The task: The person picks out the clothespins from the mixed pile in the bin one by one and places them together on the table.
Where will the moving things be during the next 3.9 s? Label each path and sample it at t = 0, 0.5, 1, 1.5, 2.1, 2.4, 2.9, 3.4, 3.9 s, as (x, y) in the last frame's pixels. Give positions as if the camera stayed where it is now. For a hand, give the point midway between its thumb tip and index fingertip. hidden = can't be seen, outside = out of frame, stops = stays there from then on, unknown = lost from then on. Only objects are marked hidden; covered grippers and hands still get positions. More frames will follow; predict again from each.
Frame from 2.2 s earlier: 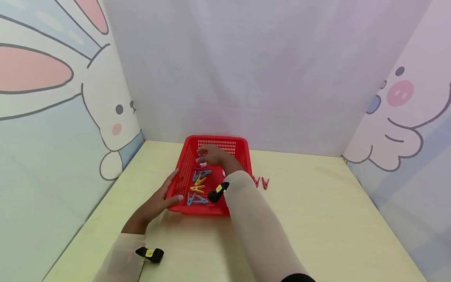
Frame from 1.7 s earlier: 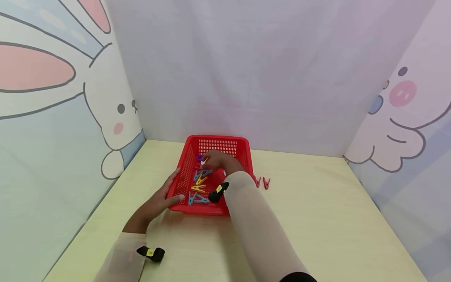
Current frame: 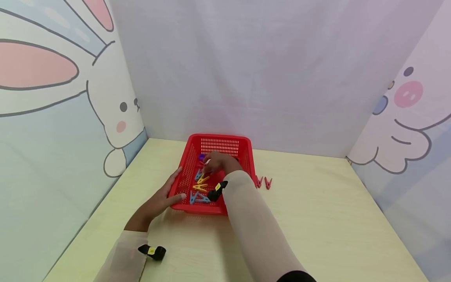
red clothespin: (202, 166) (202, 166) (202, 166) (201, 166) (201, 164) (201, 162) (202, 161) (205, 159) (207, 157)

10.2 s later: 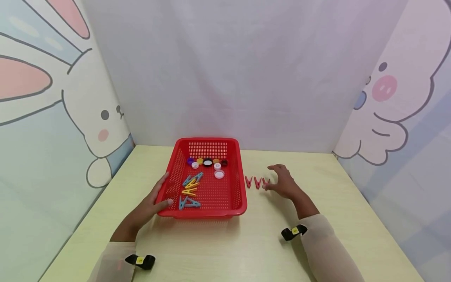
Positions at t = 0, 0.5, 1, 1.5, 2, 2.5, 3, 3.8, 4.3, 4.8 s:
right hand: (267, 178) (258, 172) (244, 165) (226, 158) (203, 163) (188, 181) (184, 194) (191, 204) stops

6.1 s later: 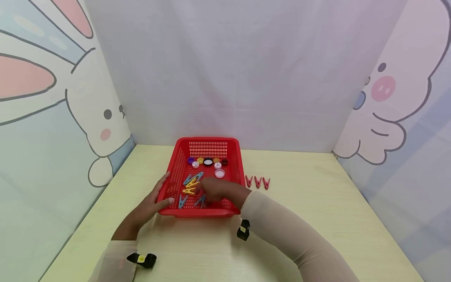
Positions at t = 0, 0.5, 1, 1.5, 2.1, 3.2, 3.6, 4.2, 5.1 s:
blue clothespin: (201, 201) (201, 202) (198, 200) (197, 200) (197, 195) (197, 189) (203, 182) (211, 180) (228, 178)
right hand: (198, 204) (198, 206) (198, 204) (196, 203) (196, 199) (197, 195) (198, 183) (205, 183) (224, 181)

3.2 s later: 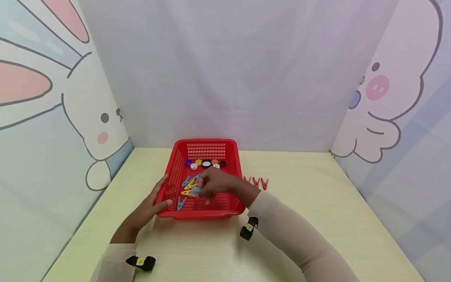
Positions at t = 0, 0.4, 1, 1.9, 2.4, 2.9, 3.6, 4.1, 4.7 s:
blue clothespin: (196, 191) (202, 183) (210, 181) (227, 179) (241, 178) (251, 177) (253, 183) (249, 190) (249, 192)
right hand: (196, 196) (197, 185) (204, 184) (223, 182) (237, 180) (247, 178) (249, 185) (246, 193) (246, 196)

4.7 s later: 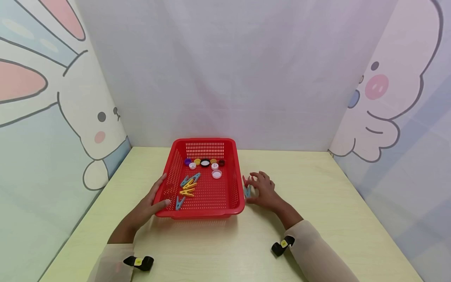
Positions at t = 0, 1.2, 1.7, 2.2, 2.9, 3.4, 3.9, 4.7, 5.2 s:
right hand: (244, 196) (249, 200) (246, 199) (247, 196) (246, 198) (246, 199) (248, 190) (226, 170) (202, 165)

